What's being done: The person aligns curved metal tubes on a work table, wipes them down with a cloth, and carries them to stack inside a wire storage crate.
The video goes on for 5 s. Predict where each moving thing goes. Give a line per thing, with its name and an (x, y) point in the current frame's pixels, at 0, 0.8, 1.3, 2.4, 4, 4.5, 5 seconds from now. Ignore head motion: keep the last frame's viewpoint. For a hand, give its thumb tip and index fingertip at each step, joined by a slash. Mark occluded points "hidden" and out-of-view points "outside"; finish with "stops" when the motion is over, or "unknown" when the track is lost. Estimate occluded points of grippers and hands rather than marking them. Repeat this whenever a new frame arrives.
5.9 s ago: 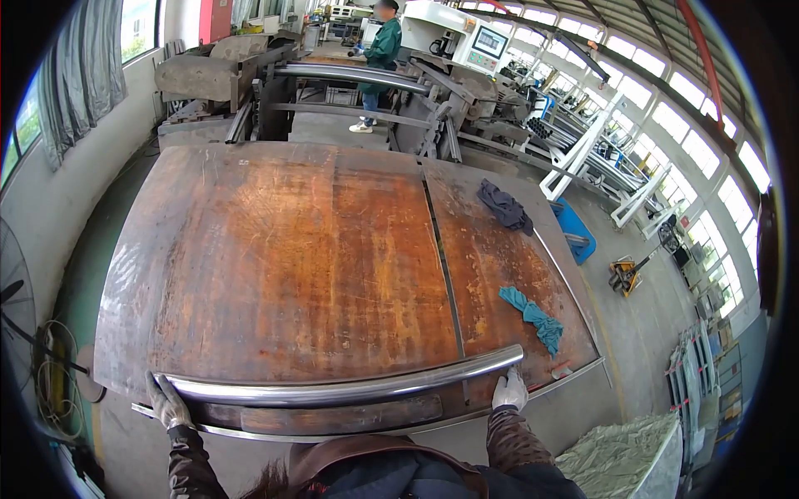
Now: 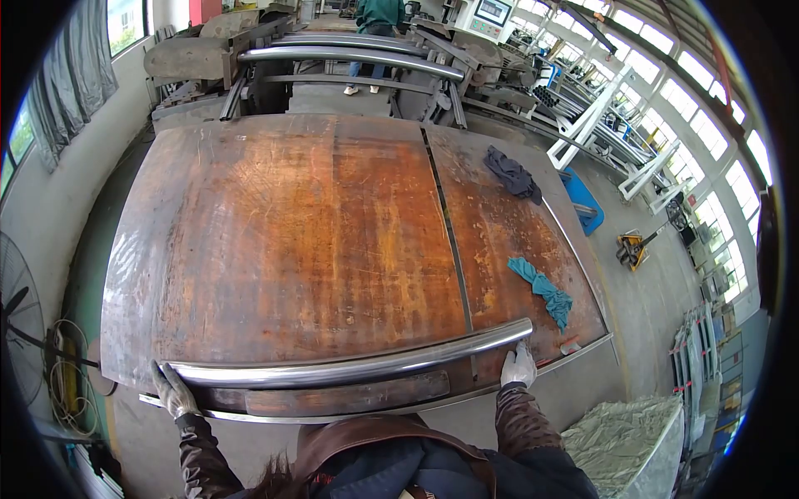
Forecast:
shiny steel tube: (352, 369) (351, 371) (379, 370) (337, 401) (354, 346) (367, 330) (385, 280)
shiny steel tube: (352, 55) (352, 55) (352, 55) (330, 369) (350, 319) (368, 303) (387, 256)
teal cloth: (543, 289) (543, 289) (543, 289) (492, 333) (236, 308) (470, 284) (488, 269)
right hand: (513, 355)/(521, 345) (512, 353)/(519, 344) (541, 332)/(547, 329) (481, 368)/(485, 324) (261, 340)/(247, 327) (440, 307)/(434, 295) (494, 267)/(487, 254)

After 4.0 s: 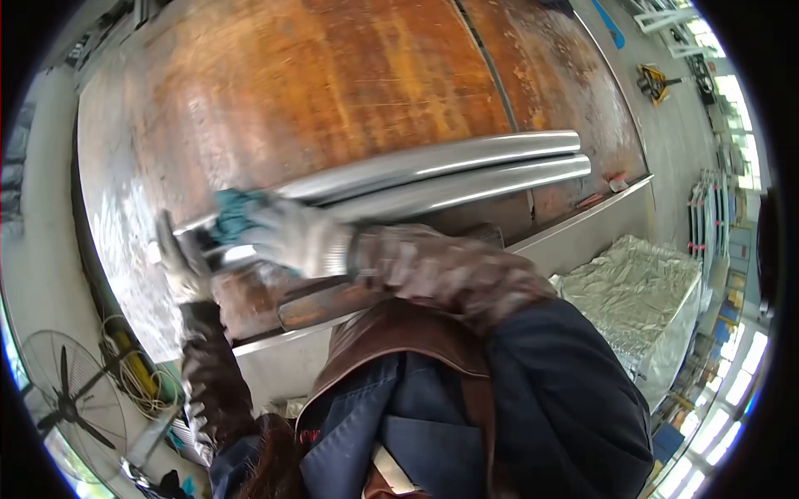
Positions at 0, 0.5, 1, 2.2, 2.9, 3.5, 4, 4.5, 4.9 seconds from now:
shiny steel tube: (393, 203) (403, 177) (411, 111) (266, 58) (335, 18) (406, 18) (367, 47) (333, 115) (329, 204)
shiny steel tube: (381, 171) (395, 143) (406, 80) (259, 36) outside outside (361, 22) (326, 86) (322, 162)
teal cloth: (237, 218) (524, 109) (538, 89) (145, 89) (387, 4) (566, 37) stops
left hand: (187, 237)/(166, 215) (264, 186)/(246, 153) (313, 115)/(298, 84) (194, 191)/(172, 181) (199, 197)/(177, 185) (343, 11)/outside (335, 79)/(313, 52) (246, 174)/(256, 161) (235, 180)/(250, 143)
right hand: (282, 246)/(259, 239) (496, 140)/(486, 126) (548, 88)/(538, 72) (141, 139)/(134, 118) (381, 2)/outside (595, 45)/(594, 34) (539, 15)/(522, 7) (577, 94)/(555, 100) (614, 179)/(598, 180)

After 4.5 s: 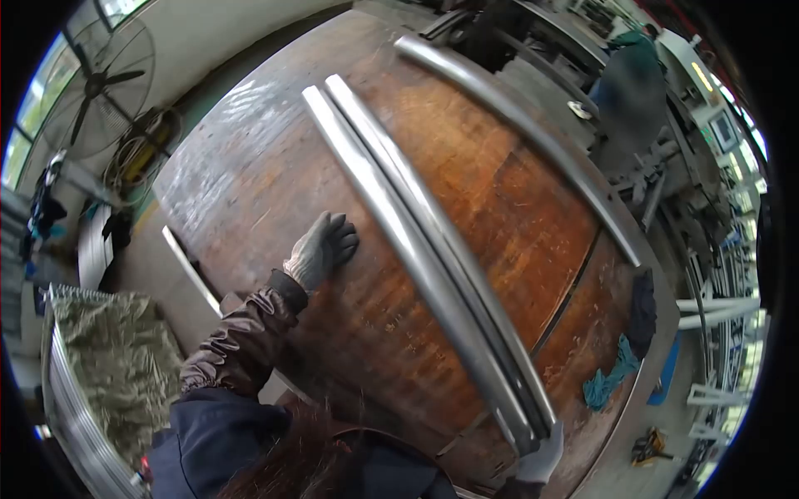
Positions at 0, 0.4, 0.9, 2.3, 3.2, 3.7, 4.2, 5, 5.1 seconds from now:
shiny steel tube: (418, 259) (338, 306) (261, 470) outside hidden hidden outside (95, 476) (95, 476)
shiny steel tube: (439, 240) (366, 280) (242, 457) outside hidden hidden hidden (93, 475) (95, 477)
left hand: (333, 222)/(347, 222) (323, 215)/(358, 213) (163, 436)/(169, 416) unknown
right hand: (562, 423)/(545, 413) (512, 496)/(503, 486) (538, 388)/(530, 373) outside outside unknown

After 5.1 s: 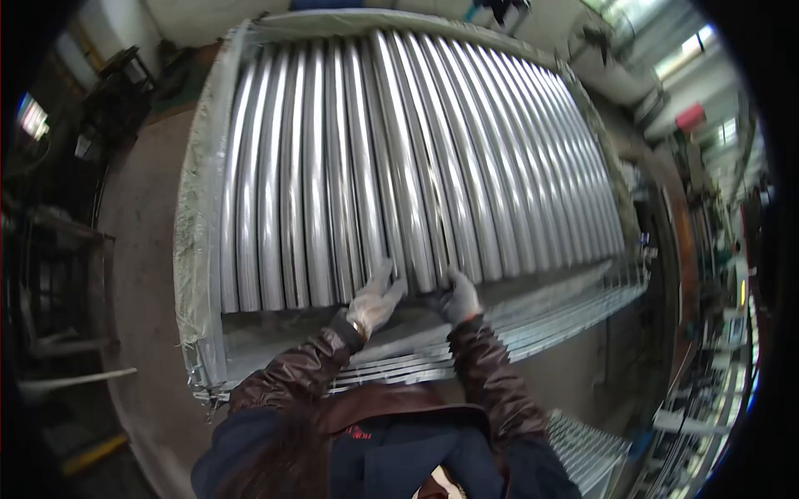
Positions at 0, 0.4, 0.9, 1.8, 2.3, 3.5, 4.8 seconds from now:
shiny steel tube: hidden hidden hidden (728, 282) (728, 282) (728, 282) (704, 247)
left hand: (401, 287)/(387, 268) (430, 308)/(430, 290) (574, 401)/(574, 390) (640, 370)/(640, 365) (659, 345)/(657, 343) (677, 244)/(679, 239) (670, 197)/(668, 191)
right hand: (458, 272)/(447, 275) (537, 345)/(523, 339) (559, 437)/(552, 430) (616, 399)/(613, 396) (645, 363)/(641, 364) (684, 324)/(682, 330) (685, 320)/(682, 324)

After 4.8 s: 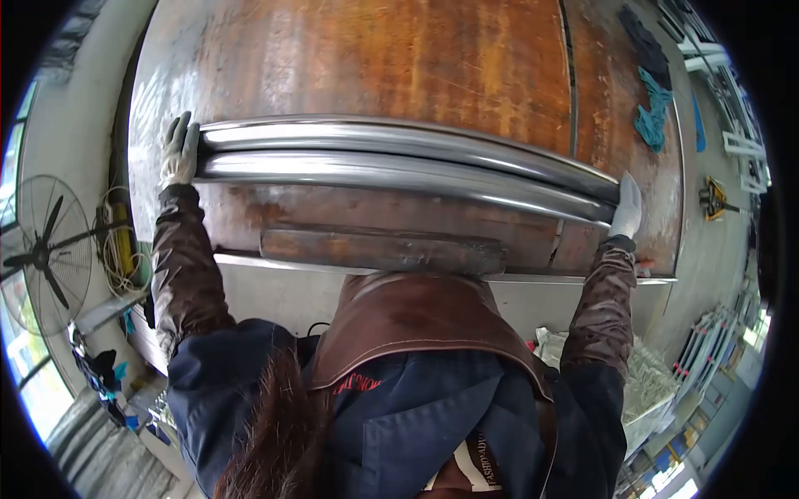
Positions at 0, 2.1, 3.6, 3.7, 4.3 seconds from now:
shiny steel tube: (406, 175) (408, 158) stops
shiny steel tube: (409, 140) (417, 122) (399, 118) (399, 118) (406, 117)
left hand: (194, 129)/(183, 116) (201, 113)/(197, 107) (183, 113)/(179, 115) stops

